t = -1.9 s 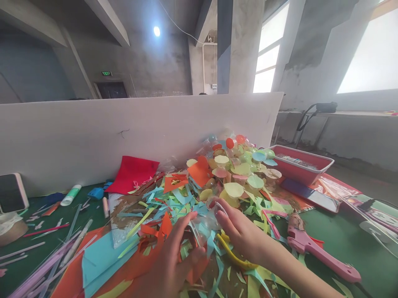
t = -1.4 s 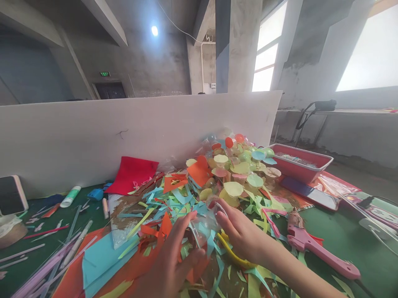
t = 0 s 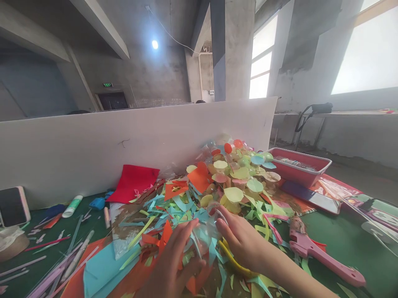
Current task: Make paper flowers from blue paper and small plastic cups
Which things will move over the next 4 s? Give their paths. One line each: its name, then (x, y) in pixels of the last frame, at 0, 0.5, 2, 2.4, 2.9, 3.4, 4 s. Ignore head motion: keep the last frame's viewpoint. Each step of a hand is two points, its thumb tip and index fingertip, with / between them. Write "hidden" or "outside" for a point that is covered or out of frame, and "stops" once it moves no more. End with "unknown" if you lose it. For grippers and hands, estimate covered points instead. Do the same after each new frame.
clear plastic cup with blue paper disc: (205, 231) (208, 247) (224, 284) stops
small blue paper sheet: (108, 261) (110, 275) outside hidden hidden hidden hidden
left hand: (197, 254)/(196, 223) (131, 250)/(130, 236) unknown
right hand: (216, 219)/(212, 222) (211, 242)/(211, 224) unknown

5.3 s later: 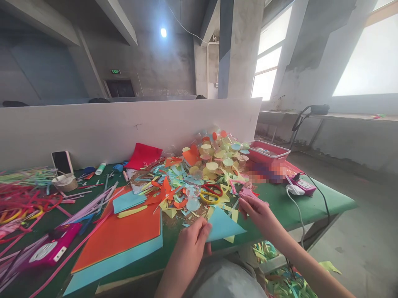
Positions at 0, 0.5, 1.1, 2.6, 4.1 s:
small blue paper sheet: (222, 225) (222, 223) (220, 223) (199, 208) (215, 206)
left hand: (211, 222)/(207, 241) (212, 220)/(209, 239) (212, 220)/(208, 238) (191, 213)/(188, 229) (206, 213)/(204, 227)
right hand: (239, 198)/(244, 215) (231, 215)/(226, 217) (226, 213)/(233, 227) (233, 205)/(234, 226) (207, 217)/(216, 230)

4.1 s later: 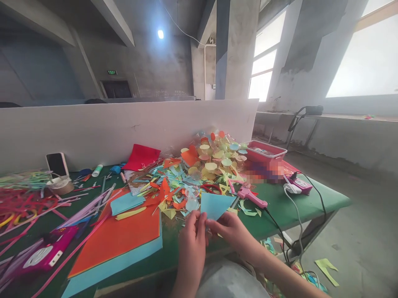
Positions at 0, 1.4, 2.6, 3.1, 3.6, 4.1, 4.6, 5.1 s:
small blue paper sheet: (215, 205) (218, 228) (219, 213) (216, 216) (219, 219) (222, 221) (218, 225) (219, 221)
left hand: (206, 213)/(205, 226) (210, 216)/(210, 219) (215, 221)/(215, 226) (217, 223)/(216, 223) (219, 225)/(219, 229) (217, 226)/(217, 240) (214, 235)/(211, 248) (216, 235)/(213, 245)
right hand: (208, 216)/(216, 229) (220, 214)/(227, 224) (225, 213)/(228, 222) (221, 219)/(224, 221) (223, 211)/(225, 221) (224, 213)/(226, 221) (222, 216)/(224, 225) (215, 243)/(212, 232)

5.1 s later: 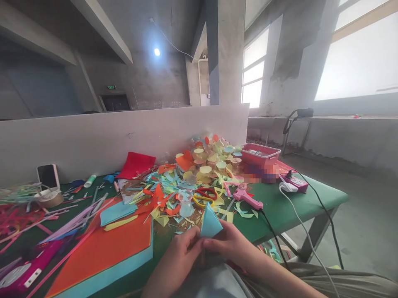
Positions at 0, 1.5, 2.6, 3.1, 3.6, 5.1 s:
small blue paper sheet: (210, 223) (200, 227) (169, 211) (164, 212) (164, 211) (183, 207)
yellow and red handled scissors: (201, 197) (201, 197) (200, 197) (199, 183) (218, 189) (205, 202)
left hand: (207, 239)/(204, 250) (196, 232)/(197, 229) (170, 214)/(168, 220) (163, 213)/(163, 228) (164, 213)/(164, 223) (186, 220)/(180, 237)
right hand: (203, 246)/(202, 236) (202, 225)/(200, 249) (200, 199)/(201, 193) (200, 189)/(203, 189) (205, 186)/(214, 198) (189, 207)/(198, 211)

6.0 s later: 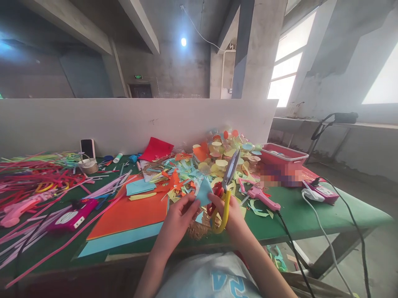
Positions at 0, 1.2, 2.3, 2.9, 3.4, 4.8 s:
yellow and red handled scissors: (225, 191) (220, 192) (216, 196) (229, 193) (227, 192) (229, 197)
left hand: (202, 201)/(200, 208) (202, 201)/(196, 213) (197, 196)/(192, 203) (195, 196)/(190, 200) (202, 202)/(195, 209) (197, 198)/(190, 204)
right hand: (208, 192)/(213, 198) (201, 197)/(208, 203) (198, 200)/(203, 204) (212, 192)/(215, 195) (210, 192)/(216, 199) (213, 196)/(211, 197)

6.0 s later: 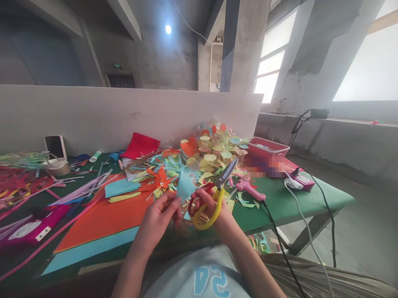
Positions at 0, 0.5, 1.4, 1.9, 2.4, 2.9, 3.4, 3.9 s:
small blue paper sheet: (185, 186) (147, 177) (155, 176) (157, 179) (164, 180) (164, 183) (168, 185) (171, 187)
yellow and red handled scissors: (217, 191) (189, 210) (184, 216) (185, 213) (185, 212) stops
left hand: (182, 198)/(178, 206) (154, 189)/(150, 196) (160, 190)/(157, 197) (165, 192)/(160, 203) (169, 195)/(162, 206) (168, 195)/(162, 208) (169, 196)/(162, 210) (169, 195)/(165, 209)
right hand: (200, 190)/(196, 199) (177, 221)/(191, 225) (173, 229)/(188, 231) (174, 223)/(189, 231) (172, 224)/(189, 231) (172, 227)/(187, 231) stops

